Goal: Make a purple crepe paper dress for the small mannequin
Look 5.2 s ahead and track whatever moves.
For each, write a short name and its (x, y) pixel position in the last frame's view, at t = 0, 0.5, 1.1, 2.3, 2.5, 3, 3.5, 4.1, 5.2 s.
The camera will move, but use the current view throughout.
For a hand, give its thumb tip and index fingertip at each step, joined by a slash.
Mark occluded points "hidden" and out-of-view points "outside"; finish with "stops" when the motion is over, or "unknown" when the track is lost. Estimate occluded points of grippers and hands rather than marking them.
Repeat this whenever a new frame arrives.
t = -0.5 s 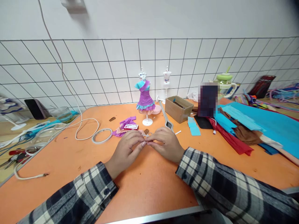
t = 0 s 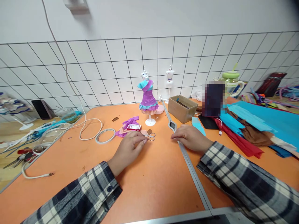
left hand: (145, 140)/(150, 140) (147, 142)/(151, 143) (148, 143)/(151, 144) (179, 168)/(173, 159) (184, 165)/(177, 156) (178, 161)/(174, 157) stops
right hand: (174, 137)/(171, 140) (181, 138)/(180, 139) (181, 140)/(179, 142) (181, 140)/(181, 141) (181, 140)/(181, 141) (184, 135)/(180, 136) (188, 134)/(184, 136) (189, 137)/(179, 138) (183, 138)/(181, 140)

